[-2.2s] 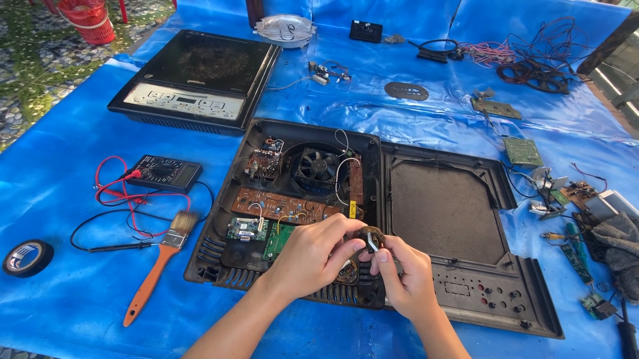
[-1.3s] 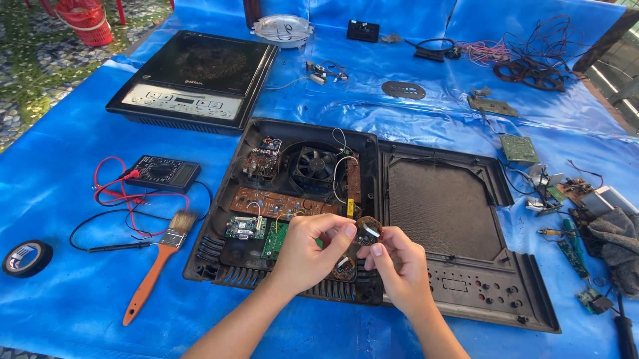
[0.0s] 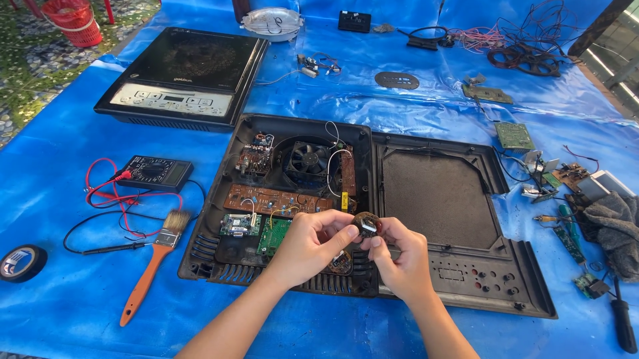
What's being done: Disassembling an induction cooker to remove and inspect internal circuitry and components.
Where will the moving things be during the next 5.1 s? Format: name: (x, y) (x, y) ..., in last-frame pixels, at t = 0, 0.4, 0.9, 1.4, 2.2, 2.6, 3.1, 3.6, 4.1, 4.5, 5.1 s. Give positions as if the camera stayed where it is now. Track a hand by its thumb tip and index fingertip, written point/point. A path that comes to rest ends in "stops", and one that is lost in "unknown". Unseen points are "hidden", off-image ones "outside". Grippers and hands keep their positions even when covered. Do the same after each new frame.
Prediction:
copper toroidal coil with white strip: (366, 224) (365, 227) (363, 228) (367, 229) (367, 227) (368, 228) (374, 227) (376, 230) (372, 236) (376, 238) (387, 224)
left hand: (356, 230)/(361, 225) (353, 233)/(359, 231) (356, 237)/(360, 234) (354, 229)/(363, 236) (360, 241)/(363, 224) (362, 242)/(367, 224) (362, 246)/(369, 227) (361, 248)/(368, 218) (370, 253)/(373, 219) (374, 256)/(373, 224) (377, 264)/(377, 229)
right hand: (373, 235)/(366, 235) (372, 242)/(362, 236) (372, 243)/(363, 239) (376, 240)/(368, 240) (374, 239)/(366, 239) (374, 239)/(365, 235) (376, 235)/(373, 233) (377, 237)/(377, 234) (370, 243)/(382, 251) (384, 238)/(386, 235) (384, 231)/(388, 210)

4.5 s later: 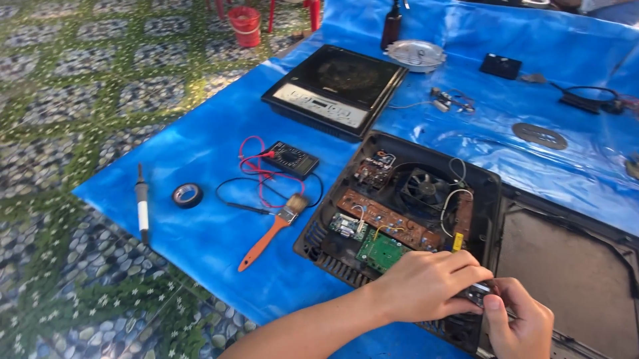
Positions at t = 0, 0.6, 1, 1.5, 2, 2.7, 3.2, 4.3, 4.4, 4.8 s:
copper toroidal coil with white strip: (481, 290) (508, 280) (569, 291) (559, 299) outside outside outside outside outside outside
open black cooker base with fan and circuitry: (404, 223) (404, 223) (400, 220) (395, 223) (393, 221) (402, 222) (408, 209) (413, 204) stops
detached black cooker top cover: (569, 289) (569, 289) (569, 289) (569, 289) (571, 286) (578, 276) stops
left hand: (480, 307)/(488, 274) (479, 317)/(490, 281) outside/(495, 324) (480, 356)/(493, 358) (481, 331)/(485, 348) outside/(464, 324) (386, 293)/(385, 254) (368, 190)/(378, 190) (364, 188)/(376, 188) (367, 207)/(370, 187)
right hand: (489, 294)/(488, 292) (495, 286)/(505, 266) (574, 293)/(553, 281) (537, 303)/(544, 282) outside outside outside outside outside outside

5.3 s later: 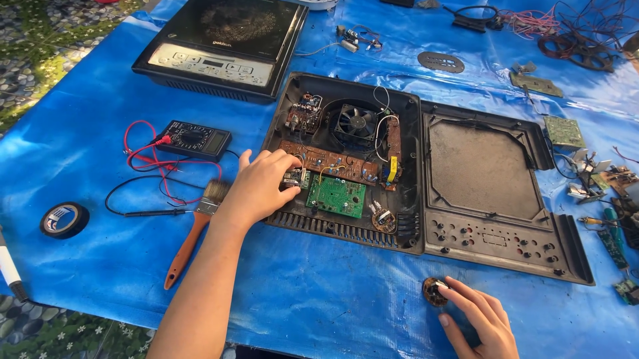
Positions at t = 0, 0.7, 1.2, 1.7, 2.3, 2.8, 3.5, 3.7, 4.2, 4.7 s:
left hand: (300, 189)/(299, 168) (298, 192)/(298, 159) (268, 154)/(276, 148) (293, 194)/(294, 165) (293, 192)/(293, 172) (292, 193)/(294, 172) (286, 194)/(293, 178) (277, 189)/(293, 178) stops
right hand: (442, 317)/(439, 287) (444, 315)/(441, 288) (443, 313)/(441, 285) (445, 313)/(449, 277) stops

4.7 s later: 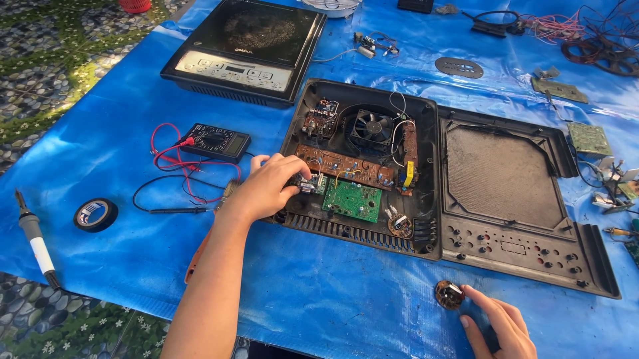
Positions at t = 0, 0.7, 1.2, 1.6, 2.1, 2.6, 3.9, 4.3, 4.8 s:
left hand: (296, 190)/(307, 183) (296, 190)/(305, 184) (295, 190)/(304, 187) (294, 188)/(311, 176) (292, 175)/(291, 178) (293, 179)/(294, 180) (289, 177)/(288, 184) (291, 176)/(290, 182) (294, 188)/(294, 177)

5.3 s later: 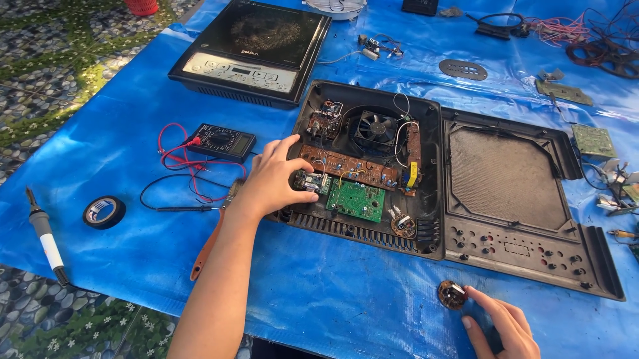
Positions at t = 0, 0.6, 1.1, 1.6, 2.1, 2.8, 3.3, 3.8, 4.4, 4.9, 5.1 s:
left hand: (315, 200)/(312, 176) (319, 196)/(313, 181) (318, 200)/(317, 182) (317, 205)/(320, 185) (321, 202)/(319, 183) (324, 193)/(312, 179) (324, 194)/(313, 180) (323, 199)/(319, 181) (326, 192)/(310, 176) (310, 198)/(308, 174) (308, 198)/(305, 174)

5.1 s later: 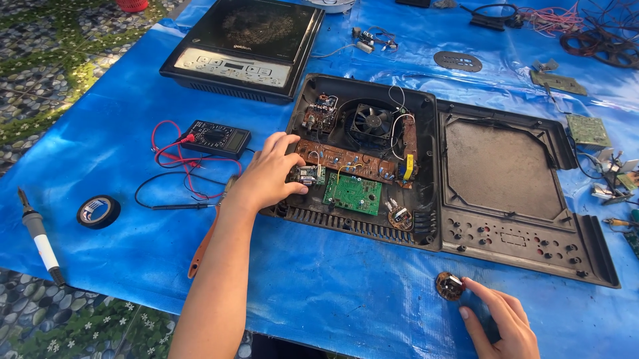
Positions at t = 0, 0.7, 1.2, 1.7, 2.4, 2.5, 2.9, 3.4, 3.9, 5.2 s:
left hand: (304, 193)/(301, 169) (307, 200)/(313, 176) (312, 194)/(307, 171) (315, 193)/(301, 170) (312, 196)/(311, 174) (312, 194)/(308, 173) (311, 195)/(311, 174) (310, 196)/(310, 174) (309, 193)/(307, 169) (276, 144)/(292, 129)
right hand: (463, 311)/(466, 281) (463, 312)/(466, 280) (464, 310)/(466, 280) (460, 312)/(466, 280) (460, 314)/(466, 280) (460, 315)/(466, 280) (459, 316)/(465, 281) (448, 302)/(456, 269) (412, 262)/(413, 235) (303, 192)/(302, 167)

